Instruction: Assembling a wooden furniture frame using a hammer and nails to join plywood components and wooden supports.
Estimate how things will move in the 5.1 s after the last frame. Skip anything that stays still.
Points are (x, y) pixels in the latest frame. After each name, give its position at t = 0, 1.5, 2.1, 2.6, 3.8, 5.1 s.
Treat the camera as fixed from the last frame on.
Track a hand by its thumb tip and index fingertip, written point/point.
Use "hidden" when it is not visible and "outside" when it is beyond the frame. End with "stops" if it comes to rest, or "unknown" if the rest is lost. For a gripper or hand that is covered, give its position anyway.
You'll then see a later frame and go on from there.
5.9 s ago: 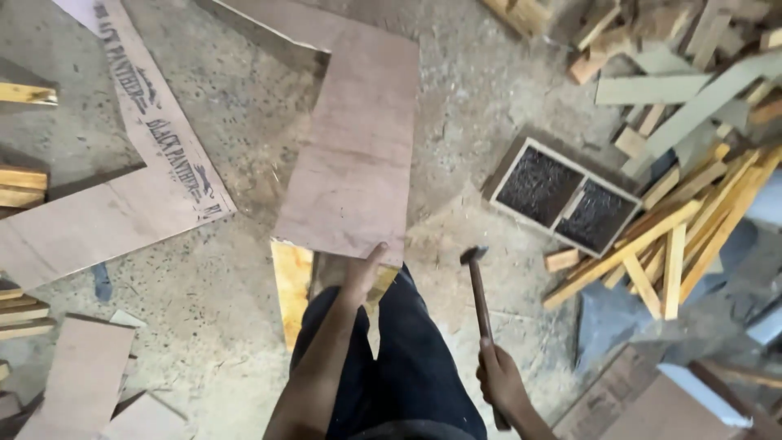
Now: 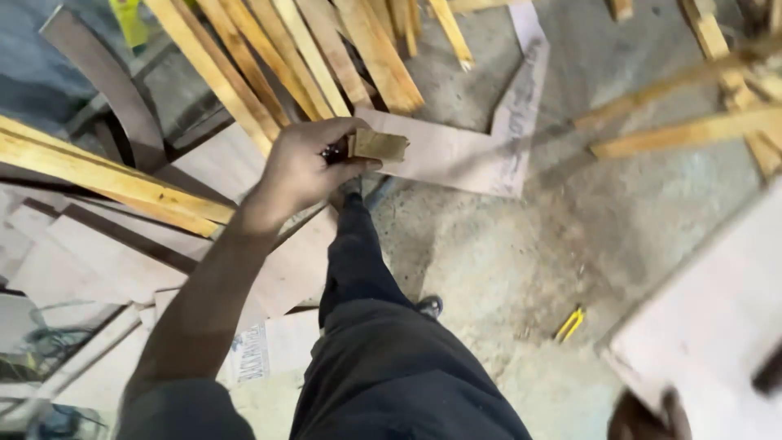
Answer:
hammer with wooden handle: (770, 369) (770, 369) (770, 369) (770, 369) (778, 404) outside
L-shaped plywood panel: (715, 324) outside outside outside outside outside
yellow wooden support batten: (376, 147) (698, 292) (547, 240) (509, 227) stops
left hand: (376, 173)/(365, 135) (703, 303)/(710, 280) (706, 292)/(711, 276) (708, 246)/(688, 254) (735, 250)/(724, 251) (753, 264)/(743, 271)
right hand: (676, 393)/(673, 369) (764, 316)/(778, 315) (754, 305)/(762, 309) (765, 325)/(770, 326) outside/(755, 425) outside

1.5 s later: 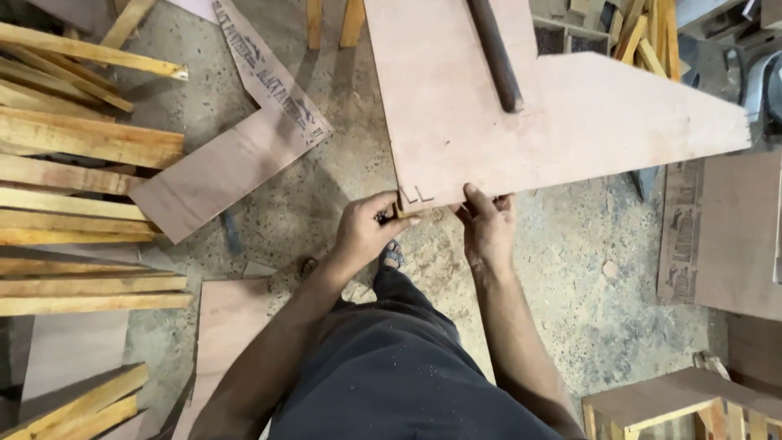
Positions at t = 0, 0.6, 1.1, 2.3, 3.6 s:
hammer with wooden handle: (491, 43) (491, 43) (491, 43) (492, 285) (539, 258)
L-shaped plywood panel: (501, 110) (497, 109) (498, 116) (495, 90) (496, 97)
yellow wooden support batten: (407, 213) (371, 200) (362, 196) stops
left hand: (416, 219)/(408, 195) (411, 209)/(405, 192) (399, 159)/(401, 171) (413, 151)/(418, 150) (424, 157)/(431, 162)
right hand: (470, 187)/(483, 175) (461, 181)/(473, 177) (471, 197)/(479, 191) (511, 283)/(485, 312) (539, 300)/(505, 332)

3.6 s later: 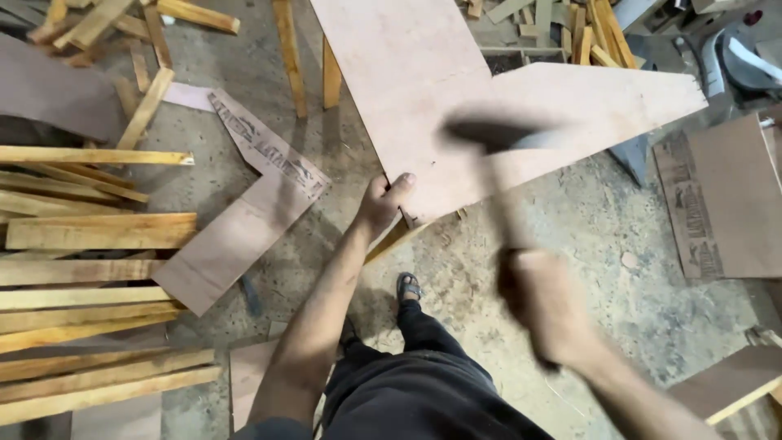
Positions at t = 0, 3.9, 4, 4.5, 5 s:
hammer with wooden handle: (511, 226) hidden hidden (91, 250) (91, 250)
L-shaped plywood panel: (458, 116) hidden hidden hidden (238, 166)
left hand: (410, 177)/(419, 182) outside outside outside outside

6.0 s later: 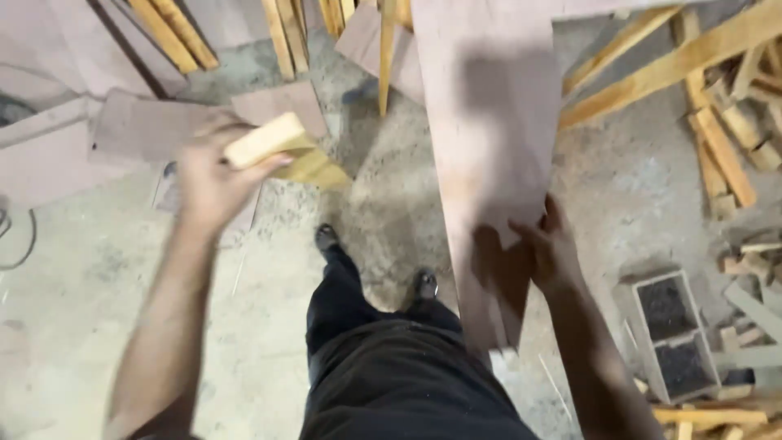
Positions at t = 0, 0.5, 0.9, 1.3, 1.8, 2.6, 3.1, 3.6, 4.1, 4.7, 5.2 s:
hammer with wooden handle: outside outside outside outside outside outside outside outside outside (540, 366) (485, 399)
L-shaped plywood panel: (489, 98) (473, 173) (467, 164) (456, 175) (445, 169) (441, 195) (440, 188) (457, 56) (457, 44) (434, 160) (430, 166)
yellow wooden support batten: (291, 155) (408, 225) (404, 243) (385, 288) (406, 304) (416, 305) (417, 303) (411, 298) (406, 293) stops
left hand: (284, 158)/(259, 136) (404, 253)/(391, 230) (411, 274)/(402, 251) (399, 333)/(392, 308) (434, 351)/(426, 327) (443, 345)/(438, 324) (443, 343)/(435, 320) (435, 299)/(436, 286) (427, 321)/(430, 309) (429, 268)/(434, 258) (428, 265)/(435, 256)
right hand: (506, 220)/(516, 193) (490, 246)/(499, 210) (480, 250)/(486, 210) (464, 245)/(473, 213) (458, 245)/(465, 214) (456, 287)/(451, 268) (453, 281)/(450, 263) (472, 227)/(489, 197) (429, 17)/(448, 12) (543, 390)/(524, 405) (500, 437)/outside

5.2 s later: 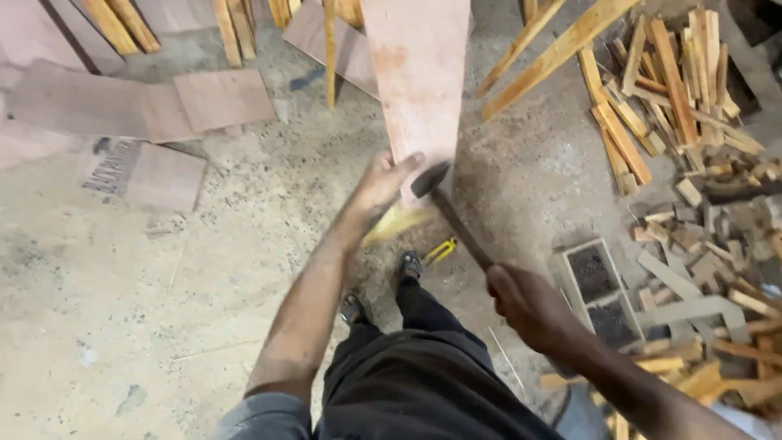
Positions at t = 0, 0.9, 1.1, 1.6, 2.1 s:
hammer with wooden handle: (479, 254) (470, 280) (499, 266) (522, 245) (726, 244)
L-shaped plywood panel: (418, 61) (416, 39) (418, 44) (423, 62) (422, 46)
left hand: (418, 158)/(423, 158) (412, 157)/(416, 159) (414, 170)/(417, 179) (414, 181)/(417, 189) (417, 177)/(421, 185)
right hand: (496, 271)/(497, 296) (488, 294)/(496, 302) (516, 273)/(532, 260) (549, 266)/(549, 266) (541, 280)/(540, 289)

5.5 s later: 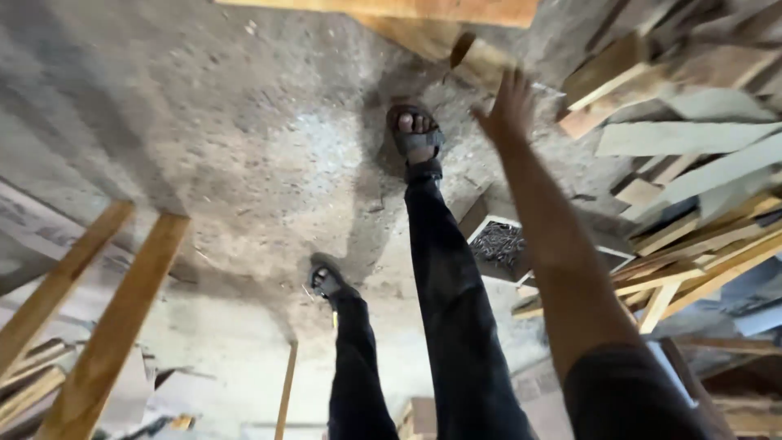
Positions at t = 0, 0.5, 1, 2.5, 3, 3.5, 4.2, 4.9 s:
orange-yellow wooden support plank: (440, 46) (352, 45) (356, 234) outside outside outside outside outside
right hand: (467, 115)/(504, 69) (527, 98)/(524, 68) outside outside outside outside outside outside

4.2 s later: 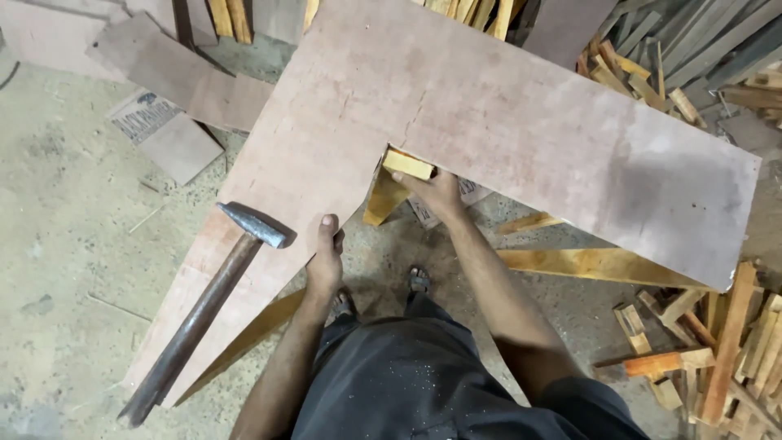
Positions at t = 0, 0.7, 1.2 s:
left hand: (326, 217)/(336, 236) (328, 225)/(335, 245) (327, 274)/(325, 271)

